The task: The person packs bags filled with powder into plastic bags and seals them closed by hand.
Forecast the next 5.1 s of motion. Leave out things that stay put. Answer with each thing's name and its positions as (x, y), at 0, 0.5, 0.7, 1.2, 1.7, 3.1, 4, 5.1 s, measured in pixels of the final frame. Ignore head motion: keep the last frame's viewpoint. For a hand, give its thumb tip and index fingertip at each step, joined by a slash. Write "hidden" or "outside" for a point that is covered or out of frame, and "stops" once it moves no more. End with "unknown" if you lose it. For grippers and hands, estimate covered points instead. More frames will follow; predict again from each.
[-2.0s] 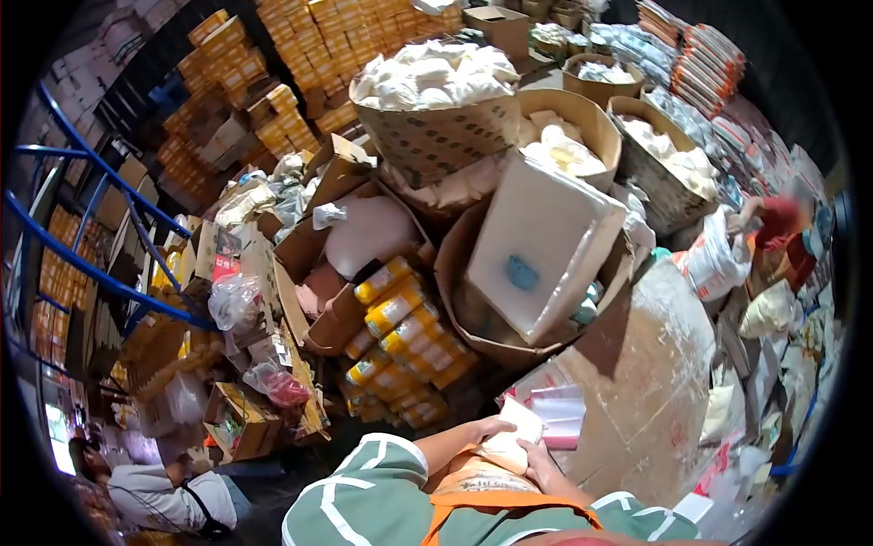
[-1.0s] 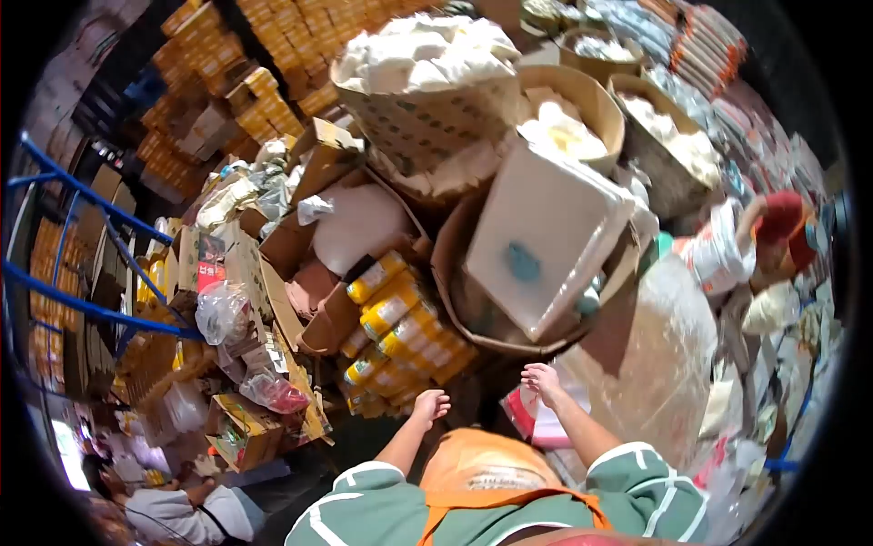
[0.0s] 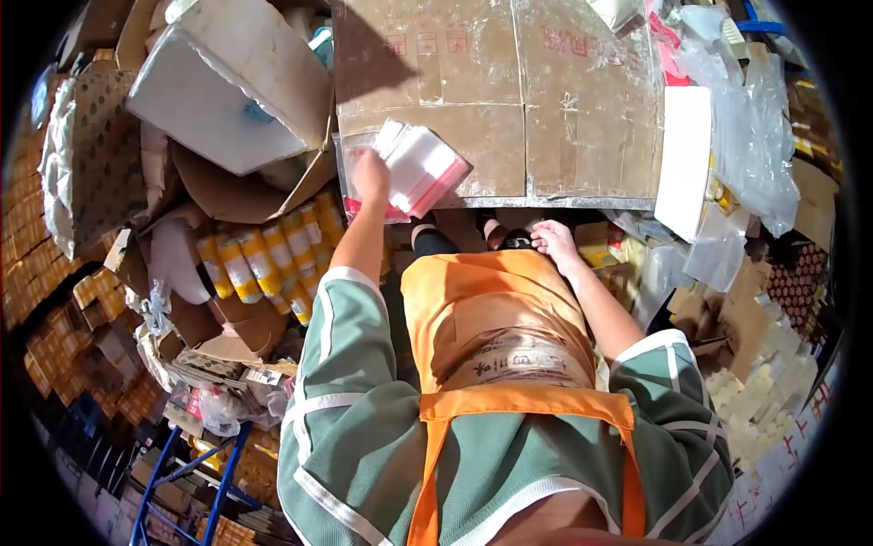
clear zip bag: hidden (325, 167) (382, 225) (402, 227) (533, 287) (559, 277) (565, 293) (577, 115)
left hand: (378, 158)/(376, 161) (317, 208)/(342, 192) (372, 242)/(395, 214) (434, 248)/(440, 237) (565, 275)/(562, 280) (581, 256)/(574, 271) (597, 259)/(592, 275) (568, 102)/(563, 94)
right hand: (538, 228)/(534, 228) (461, 190)/(450, 185) (399, 238)/(388, 227) (429, 275)/(446, 262) (556, 294)/(570, 271) (564, 278)/(556, 280) (571, 274)/(559, 280) (645, 120)/(642, 93)

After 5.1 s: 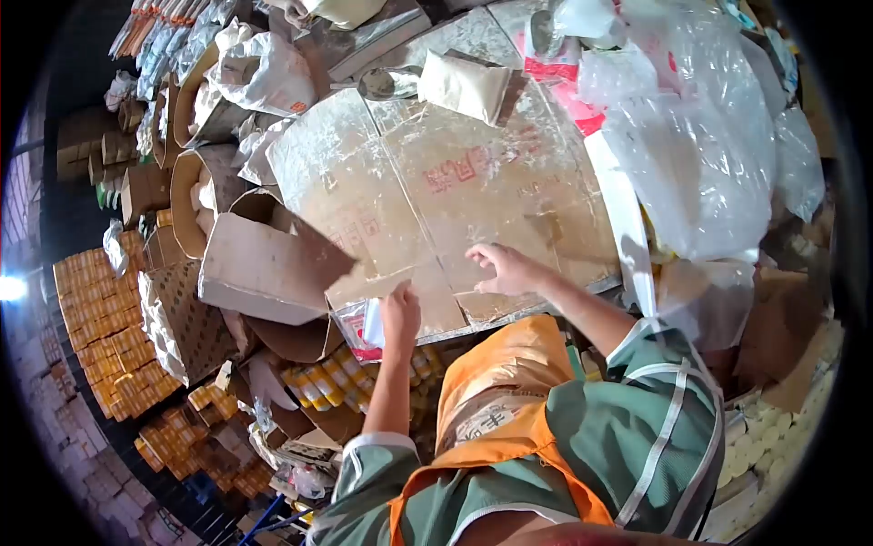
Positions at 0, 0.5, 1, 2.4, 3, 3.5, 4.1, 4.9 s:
bag of white powder: (464, 86) (450, 77) (505, 178) (442, 373) (486, 360) (444, 375) (426, 393) (431, 393)
clear zip bag: (423, 293) (472, 347) (472, 345) (389, 304) (457, 281) (441, 340) (434, 372) (432, 376)
left hand: (405, 293)/(408, 280) (439, 368)/(447, 363) (435, 369)/(445, 367) (368, 318)/(372, 316) (454, 319)/(454, 298) (425, 348)/(448, 346) (408, 373)/(429, 373) (422, 383)/(437, 378)
right hand: (479, 273)/(476, 239) (465, 94)/(459, 66) (522, 174)/(508, 171) (454, 375)/(439, 371) (500, 363)/(483, 359) (442, 383)/(458, 358) (440, 385)/(444, 379) (444, 373)/(445, 374)

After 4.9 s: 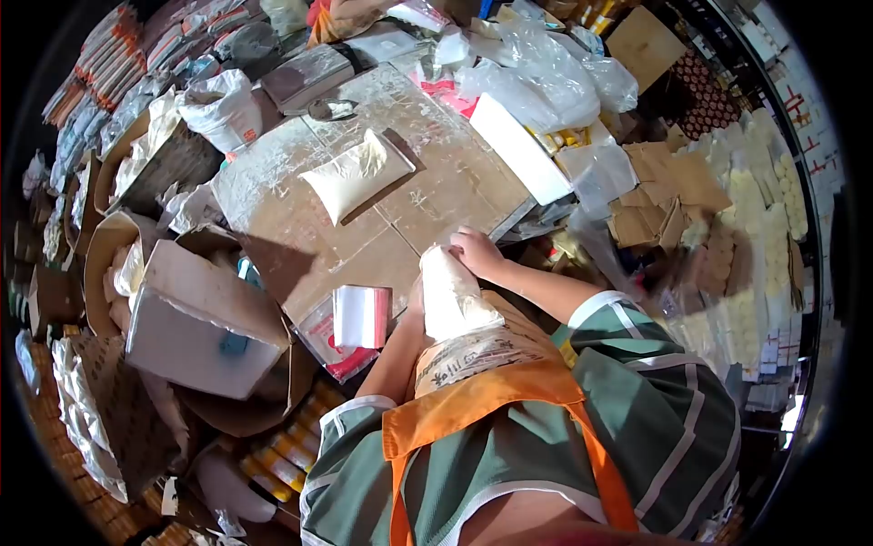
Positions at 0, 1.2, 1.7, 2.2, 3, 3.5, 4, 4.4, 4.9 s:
bag of white powder: (452, 293) (441, 294) (450, 245) (451, 229) (452, 219) (454, 224) (453, 226) (454, 225) (458, 221)
clear zip bag: (447, 259) (434, 273) (450, 245) (451, 229) (452, 219) (454, 224) (453, 226) (454, 225) (458, 221)
left hand: (442, 270)/(452, 262) (433, 280)/(441, 275) (430, 256)/(440, 268) (438, 235)/(445, 248) (435, 237)/(427, 233) (438, 243)/(435, 248) (454, 240)/(456, 224) (452, 239)/(451, 232) (457, 232)/(454, 229)
right hand: (457, 249)/(458, 248) (443, 264)/(443, 270) (470, 232)/(467, 240) (465, 216)/(469, 224) (482, 205)/(472, 203) (479, 214)/(480, 213) (471, 223)/(469, 223) (477, 225)/(473, 225) (478, 218)/(479, 216)

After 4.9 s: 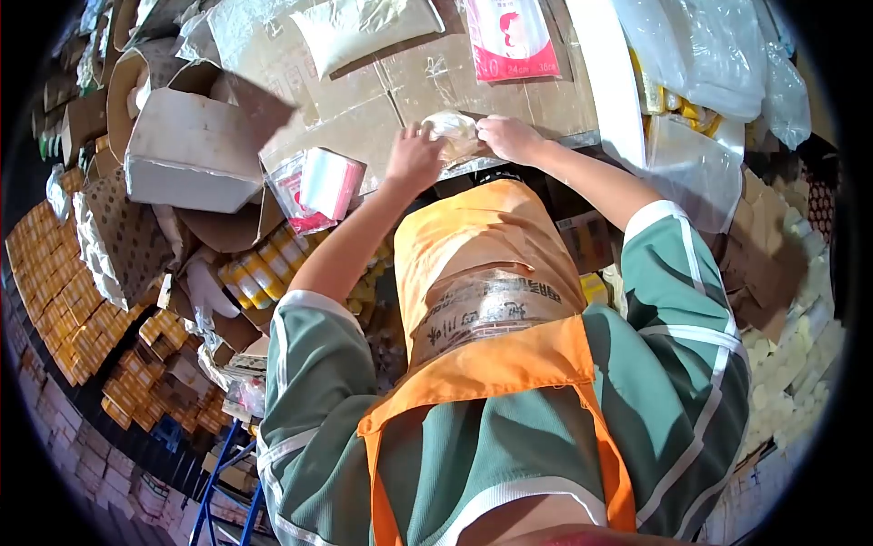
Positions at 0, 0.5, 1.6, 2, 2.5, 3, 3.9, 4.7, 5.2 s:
left hand: (439, 154)/(439, 146) (475, 154)/(471, 148) (449, 166)/(444, 145) (448, 167)/(450, 161) (434, 152)/(433, 151) (454, 166)/(444, 156) (441, 175)/(436, 171) (470, 153)/(465, 150) (477, 140)/(472, 132)
right hand: (485, 141)/(488, 139) (492, 148)/(488, 146) (492, 167)/(489, 163) (486, 166)/(476, 160) (488, 160)/(486, 157) (484, 157)/(485, 154) (487, 159)/(487, 155) (498, 143)/(497, 140) (495, 126)/(495, 122)

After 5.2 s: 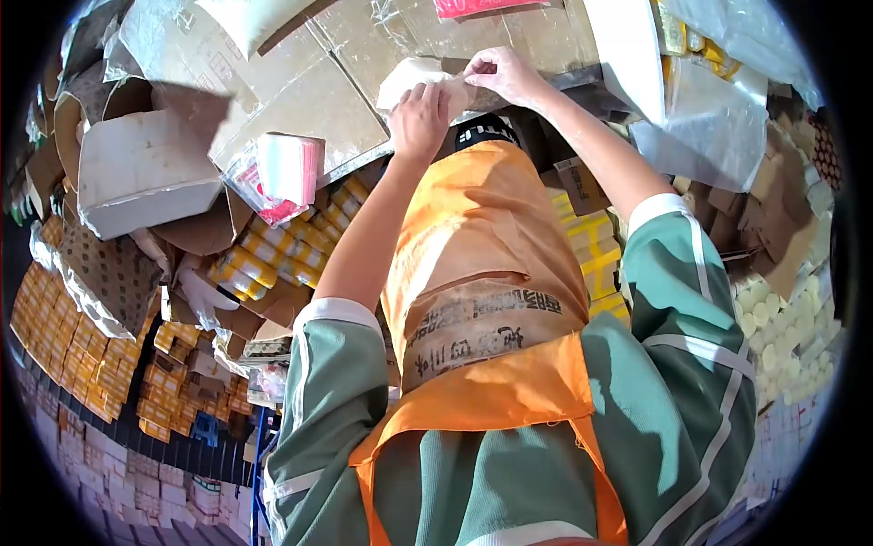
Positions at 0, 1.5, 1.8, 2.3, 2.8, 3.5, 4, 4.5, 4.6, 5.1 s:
bag of white powder: (423, 87) (436, 106) (437, 106) (430, 105) (426, 106) (434, 105) stops
clear zip bag: (430, 87) (436, 106) (437, 106) (432, 108) (426, 106) (434, 107) stops
left hand: (449, 97)/(440, 87) (444, 111)/(437, 112) (448, 105)/(440, 104) (409, 126)/(406, 126) (379, 138)/(377, 130) (427, 135)/(422, 128) (450, 127)/(452, 122) (425, 106)/(418, 107) (428, 105)/(421, 100) (436, 105)/(431, 102)
right hand: (471, 75)/(469, 69) (456, 97)/(458, 98) (458, 98)/(460, 95) (462, 102)/(462, 102) (463, 85)/(465, 88) (467, 92)/(469, 93) (464, 105)/(463, 102) (441, 88)/(442, 93) (442, 87)/(440, 94) (448, 84)/(446, 93)

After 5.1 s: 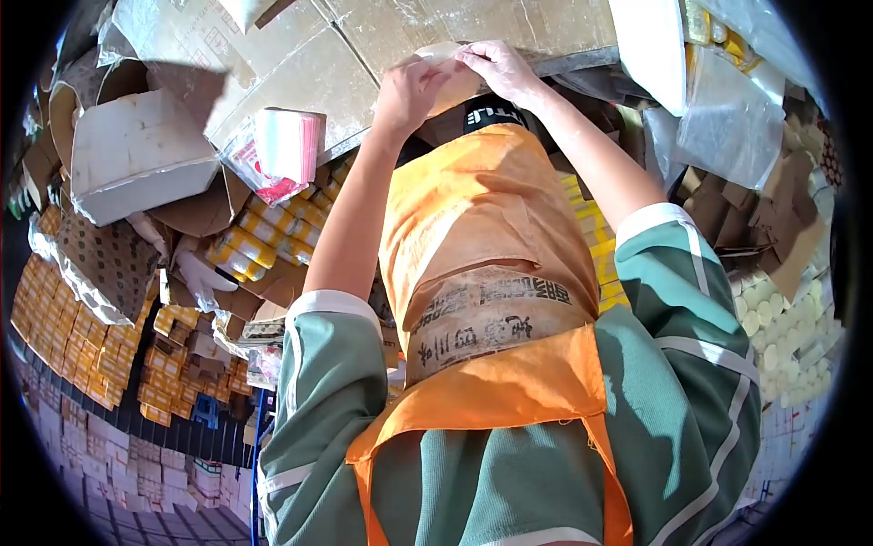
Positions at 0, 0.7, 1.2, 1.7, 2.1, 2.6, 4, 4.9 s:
bag of white powder: (446, 75) (449, 77) (452, 74) (434, 74) (425, 78) (427, 35) (212, 238) hidden
clear zip bag: (446, 75) (449, 74) (452, 73) (434, 77) (420, 86) (422, 25) (208, 238) hidden
left hand: (447, 77)/(441, 75) (449, 59)/(441, 52) (452, 61)/(446, 59) (413, 92)/(410, 93) (356, 126)/(352, 128) (410, 26)/(411, 15) (209, 254)/(208, 235) (280, 291)/(281, 291)
right hand: (460, 56)/(457, 66) (465, 51)/(460, 55) (466, 53)/(461, 52) (463, 59)/(466, 59) (471, 54)/(470, 55) (442, 26)/(440, 6) (201, 240)/(203, 216) (124, 234)/(125, 231)

